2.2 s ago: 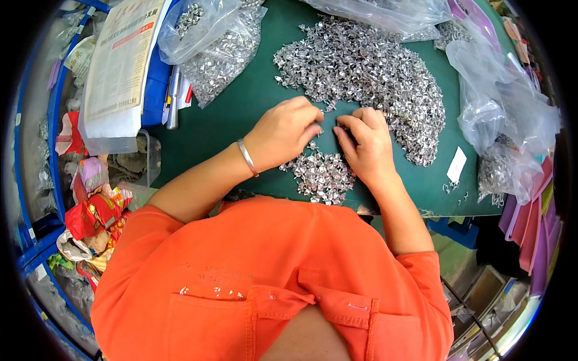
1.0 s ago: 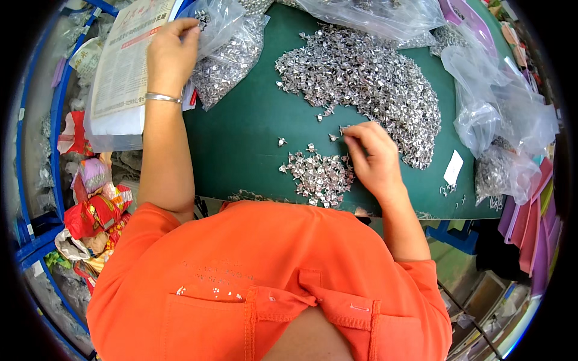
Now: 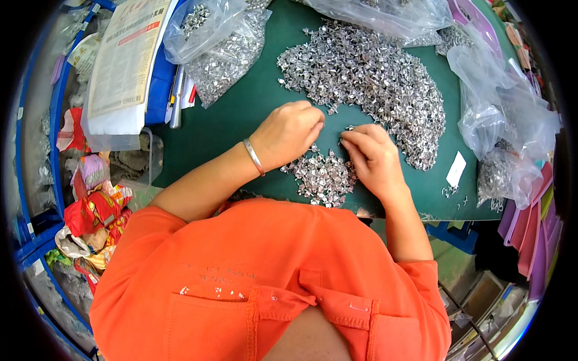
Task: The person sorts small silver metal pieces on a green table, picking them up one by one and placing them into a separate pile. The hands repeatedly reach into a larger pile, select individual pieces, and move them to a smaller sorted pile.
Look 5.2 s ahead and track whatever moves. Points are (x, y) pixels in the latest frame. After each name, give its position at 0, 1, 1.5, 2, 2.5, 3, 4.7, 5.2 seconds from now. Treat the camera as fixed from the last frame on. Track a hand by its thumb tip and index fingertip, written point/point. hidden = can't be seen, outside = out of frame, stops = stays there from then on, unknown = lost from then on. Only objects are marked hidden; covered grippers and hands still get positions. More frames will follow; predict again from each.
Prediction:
small silver metal piece: hidden (331, 162) (312, 105) hidden hidden hidden hidden hidden
left hand: (320, 125)/(319, 121) (322, 156)/(327, 152) (304, 100)/(301, 94) (261, 38)/(261, 31) (334, 138)/(336, 130) (326, 144)/(323, 132) (329, 123)/(330, 117) (191, 18)/(188, 10)
right hand: (350, 141)/(349, 134) (343, 163)/(341, 154) (337, 129)/(331, 117) (352, 122)/(350, 114) (355, 125)/(354, 116) (340, 127)/(339, 116) (348, 120)/(341, 108) (359, 123)/(353, 114)

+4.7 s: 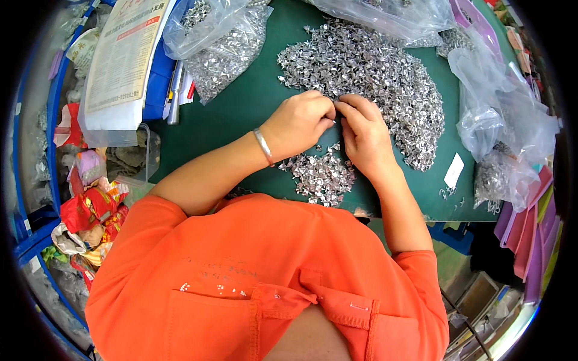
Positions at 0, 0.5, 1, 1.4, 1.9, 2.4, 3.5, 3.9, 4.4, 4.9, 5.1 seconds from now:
small silver metal piece: hidden (321, 119) (321, 119) (317, 125) (311, 132) hidden hidden hidden hidden hidden hidden
small silver metal piece: hidden hidden (332, 128) (330, 129) (337, 146) hidden hidden hidden hidden hidden hidden
left hand: (328, 123)/(329, 116) (191, 14)/(189, 6) (317, 125)/(321, 112) (314, 127)/(320, 123) (311, 135)/(315, 123) (295, 114)/(303, 107) (324, 120)/(330, 117) (319, 134)/(325, 129) (312, 125)/(317, 119) (318, 155)/(319, 150) (313, 137)/(319, 129)
right hand: (347, 120)/(341, 108) (358, 122)/(352, 114) (352, 130)/(350, 120) (337, 129)/(333, 122) (340, 139)/(342, 133) (341, 132)/(320, 115) (363, 147)/(359, 146) (346, 138)/(346, 131) (379, 130)/(375, 123) (357, 139)/(356, 133) (342, 139)/(332, 128)

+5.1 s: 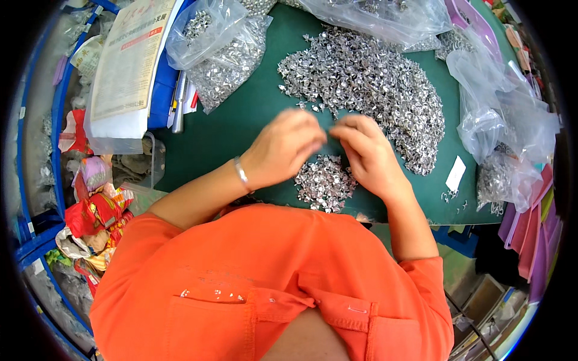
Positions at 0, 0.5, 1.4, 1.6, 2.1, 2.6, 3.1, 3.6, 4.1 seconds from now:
left hand: (314, 143)/(320, 135) (312, 123)/(320, 117) (309, 135)/(316, 112) (310, 129)/(315, 117) (319, 137)/(318, 133) (329, 137)/(330, 134) (316, 134)/(317, 127) (315, 145)/(316, 140) (319, 127)/(324, 122)
right hand: (343, 145)/(333, 135) (350, 132)/(346, 124) (336, 136)/(333, 132) (342, 138)/(338, 133) (343, 147)/(345, 143) (356, 142)/(354, 134) (344, 133)/(328, 124) (349, 137)/(348, 128) (355, 135)/(339, 120)

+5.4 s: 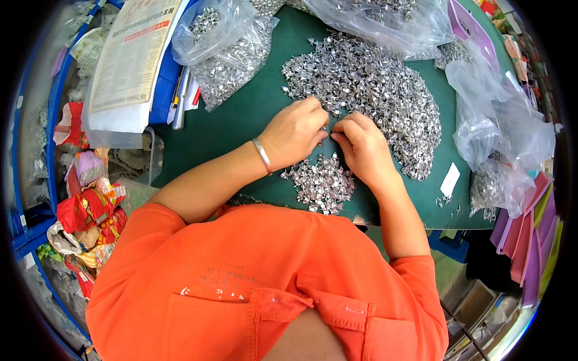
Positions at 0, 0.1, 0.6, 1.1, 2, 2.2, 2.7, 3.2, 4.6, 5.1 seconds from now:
small silver metal piece: hidden hidden hidden hidden (322, 130) (321, 132) (322, 118) hidden hidden hidden
left hand: (319, 132)/(323, 123) (311, 138)/(316, 126) (313, 149)/(319, 134) (311, 128)/(312, 123) (319, 132)/(319, 125) (317, 135)/(317, 126) (316, 121)/(316, 114) (277, 46)/(282, 36) (316, 167)/(319, 163) (308, 113)/(321, 104)
right hand: (338, 137)/(336, 127) (341, 144)/(337, 136) (339, 155)/(337, 151) (340, 130)/(336, 119) (340, 142)/(340, 134) (338, 137)/(337, 130) (341, 142)/(340, 137) (343, 144)/(341, 136) (334, 166)/(336, 160) (386, 143)/(382, 133)

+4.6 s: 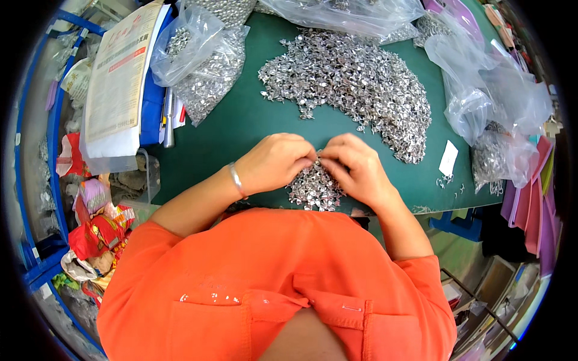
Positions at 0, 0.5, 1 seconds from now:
left hand: (307, 165)/(309, 160) (292, 113)/(302, 102) (306, 124)/(306, 116)
right hand: (324, 162)/(325, 155) (376, 131)/(370, 122) (324, 129)/(319, 120)

